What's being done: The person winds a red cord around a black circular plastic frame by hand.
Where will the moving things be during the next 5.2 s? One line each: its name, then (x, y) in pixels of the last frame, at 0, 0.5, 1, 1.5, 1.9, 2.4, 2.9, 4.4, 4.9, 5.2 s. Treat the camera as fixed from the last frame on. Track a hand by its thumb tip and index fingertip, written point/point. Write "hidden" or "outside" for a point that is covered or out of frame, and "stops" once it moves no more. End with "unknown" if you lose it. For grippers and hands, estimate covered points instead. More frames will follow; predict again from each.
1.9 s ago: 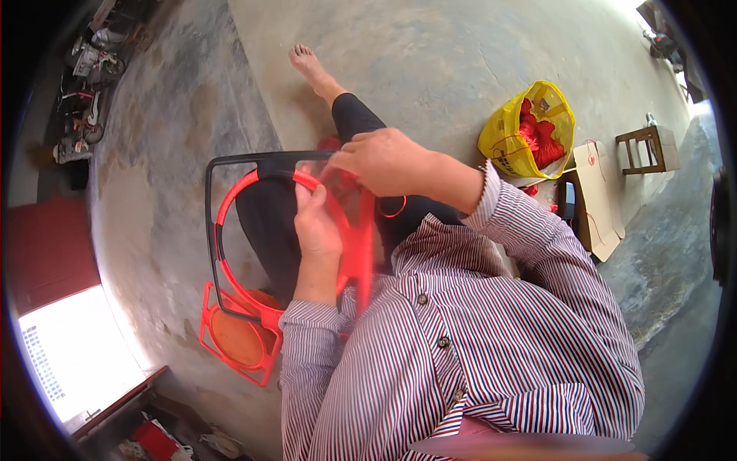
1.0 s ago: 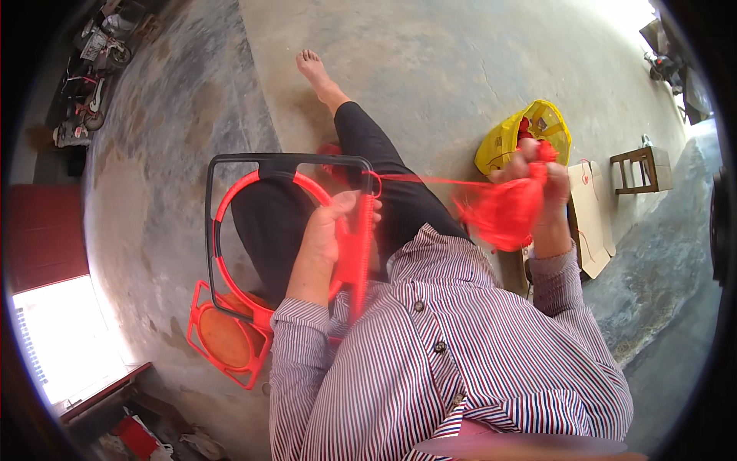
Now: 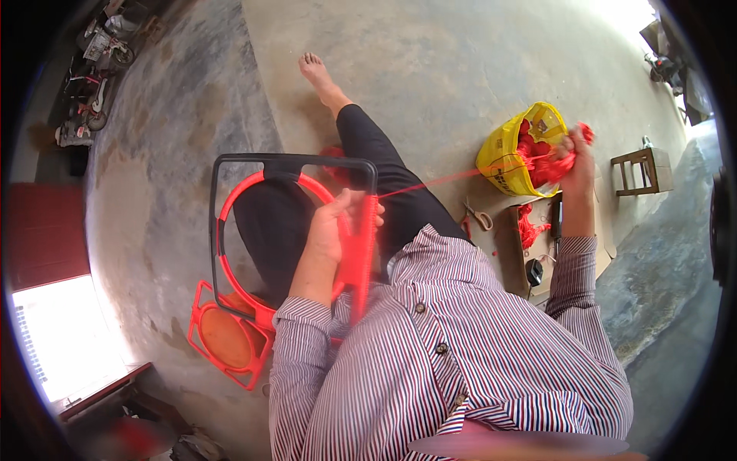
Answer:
bundle of red cord: (561, 159) (405, 203) (378, 155) (536, 199) (409, 202) (444, 175) (360, 162) (445, 208) (376, 175) (411, 180)
left hand: (342, 187)/(367, 194) (346, 193)/(371, 201) (346, 191)/(370, 198) (340, 189)/(364, 195) (341, 192)/(366, 192) (334, 190)/(355, 187) (319, 194)/(339, 180) (345, 193)/(364, 190) (342, 196)/(353, 202) (357, 198)/(377, 199)
right hand: (561, 134)/(555, 137) (387, 206)/(372, 177) (403, 156)/(405, 138) (547, 168)/(547, 179) (399, 206)/(403, 209) (433, 167)/(433, 163) (384, 154)/(389, 138) (450, 199)/(437, 186) (367, 176)/(360, 166) (412, 179)/(420, 164)

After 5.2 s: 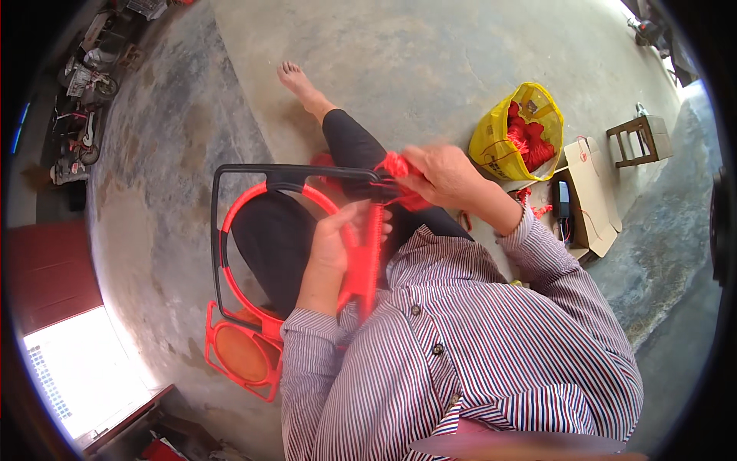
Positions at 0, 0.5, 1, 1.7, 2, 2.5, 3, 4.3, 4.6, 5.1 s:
black plastic ring frame partly wrapped in red cord: (294, 247) (283, 259) (291, 253) (296, 250) (293, 251) stops
bundle of red cord: (403, 181) (525, 202) (431, 164) (362, 170) (458, 180) (411, 212) (506, 160) (440, 190) (490, 170) (506, 213)
left hand: (351, 205)/(371, 203) (328, 208)/(344, 195) (325, 204)/(336, 189) (336, 203)/(364, 196) (346, 204)/(370, 199) (354, 206)/(376, 199) (340, 198)/(367, 199) (346, 215)/(372, 199) (343, 214)/(368, 198) (337, 219)/(358, 192)
right hand: (403, 180)/(411, 163) (529, 172)/(525, 186) (424, 157)/(415, 148) (390, 192)/(388, 181) (499, 160)/(485, 154) (408, 201)/(401, 185) (506, 141)/(503, 141) (455, 173)/(448, 161) (511, 152)/(502, 146) (498, 193)/(496, 194)

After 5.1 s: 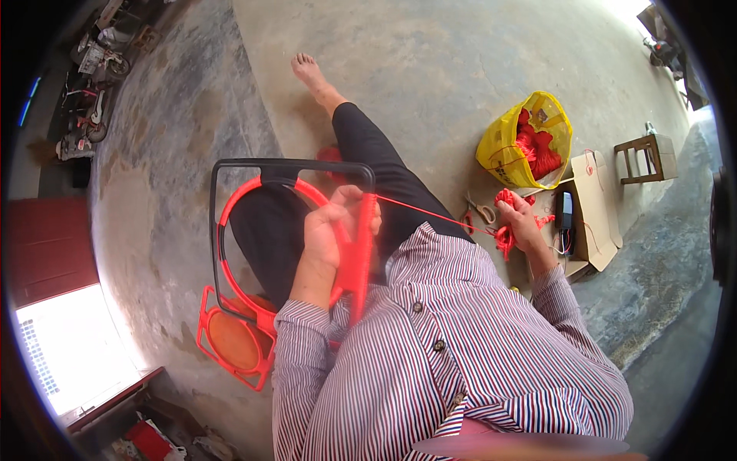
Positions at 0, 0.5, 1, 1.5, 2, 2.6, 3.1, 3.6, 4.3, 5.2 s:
bundle of red cord: (508, 219) (368, 178) (365, 165) (551, 173) (418, 198) (508, 169) (380, 190) (437, 190) (422, 213) (345, 161)
left hand: (339, 211)/(362, 186) (327, 200)/(326, 178) (337, 195)/(370, 191) (349, 199)/(376, 196) (351, 200)/(373, 191) (342, 191)/(374, 194) (344, 194)/(381, 197) (340, 193)/(376, 195) (337, 193)/(373, 193) (320, 197)/(338, 181)
right hand: (501, 198)/(500, 199) (386, 180)/(371, 165) (395, 196)/(387, 178) (544, 149)/(533, 139) (407, 201)/(400, 186) (511, 167)/(500, 153) (381, 193)/(351, 165) (445, 171)/(445, 166) (409, 202)/(408, 203) (364, 188)/(358, 177)

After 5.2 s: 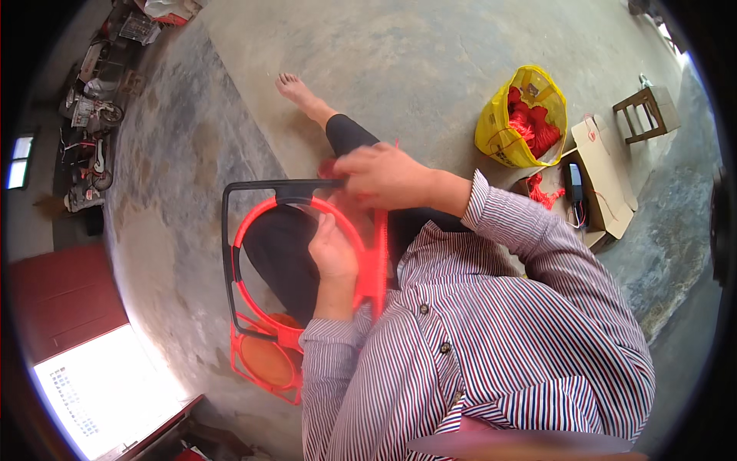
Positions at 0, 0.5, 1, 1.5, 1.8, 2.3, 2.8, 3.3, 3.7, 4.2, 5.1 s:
bundle of red cord: (340, 175) (393, 182) (495, 160) (447, 188) (462, 187) (385, 201) (401, 176) (517, 202) (465, 172) (352, 175) (490, 153)
left hand: (322, 214)/(338, 194) (337, 212)/(358, 192) (357, 212)/(381, 199) (358, 208)/(380, 195) (347, 206)/(370, 197) (348, 213)/(360, 218) (355, 210)/(380, 200) (332, 222)/(350, 197) (329, 215)/(349, 201) (328, 221)/(352, 203) (352, 219)/(378, 201)
right hand: (363, 198)/(355, 188) (420, 168)/(412, 166) (482, 142)/(474, 136) (437, 182)/(436, 174) (458, 186)/(440, 171) (383, 196)/(358, 177) (408, 163)/(404, 153) (509, 182)/(503, 181) (459, 160)/(448, 151) (390, 181)/(387, 157) (513, 133)/(504, 129)

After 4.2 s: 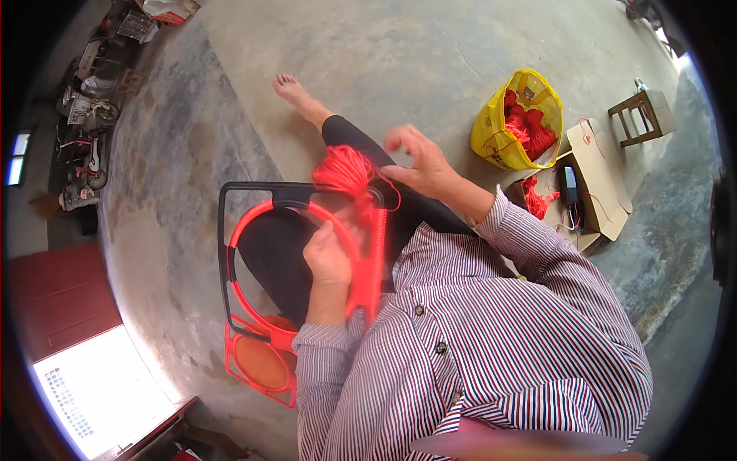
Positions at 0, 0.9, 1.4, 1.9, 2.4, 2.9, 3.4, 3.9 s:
black plastic ring frame partly wrapped in red cord: (298, 265) (303, 262) (306, 258) (305, 255) (309, 255) (306, 257) (349, 133) (357, 169)
bundle of red cord: (348, 176) (485, 154) (419, 203) (421, 207) (420, 225) (520, 153) (530, 169) (560, 191)
left hand: (324, 222)/(348, 205) (348, 220)/(374, 202) (354, 221)/(384, 201) (357, 220)/(385, 206) (365, 211)/(386, 209) (365, 213)/(367, 219) (364, 145)/(368, 152) (365, 165)/(364, 172)
right hand: (386, 182)/(383, 159) (508, 134)/(499, 131) (405, 191)/(402, 192) (401, 210)/(404, 209) (408, 222)/(402, 213) (514, 127)/(513, 135) (528, 144)/(525, 146) (577, 153)/(563, 154)

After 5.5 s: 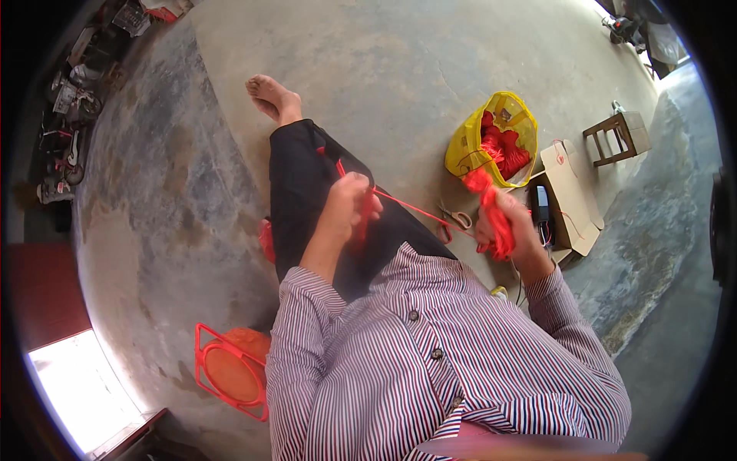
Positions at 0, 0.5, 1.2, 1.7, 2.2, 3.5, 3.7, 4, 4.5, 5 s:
bundle of red cord: (493, 213) (515, 169) (336, 171) (428, 157) (452, 341) (515, 174) (491, 212) (440, 211) (361, 178) (364, 169)
left hand: (363, 180)/(365, 186) (364, 172)/(365, 173) (342, 171)/(352, 156) (378, 191)/(371, 174) (381, 187)/(376, 173) (371, 160)/(370, 170) (370, 169)/(366, 173) (424, 216)/(414, 203) (367, 177)/(365, 157) (359, 180)/(356, 169)
right hand: (512, 186)/(493, 200) (526, 155)/(513, 158) (404, 164)/(393, 159) (433, 163)/(433, 157) (460, 325)/(413, 311) (521, 158)/(513, 172) (491, 193)/(484, 198) (455, 187)/(431, 199) (406, 179)/(388, 210) (375, 182)/(377, 157)

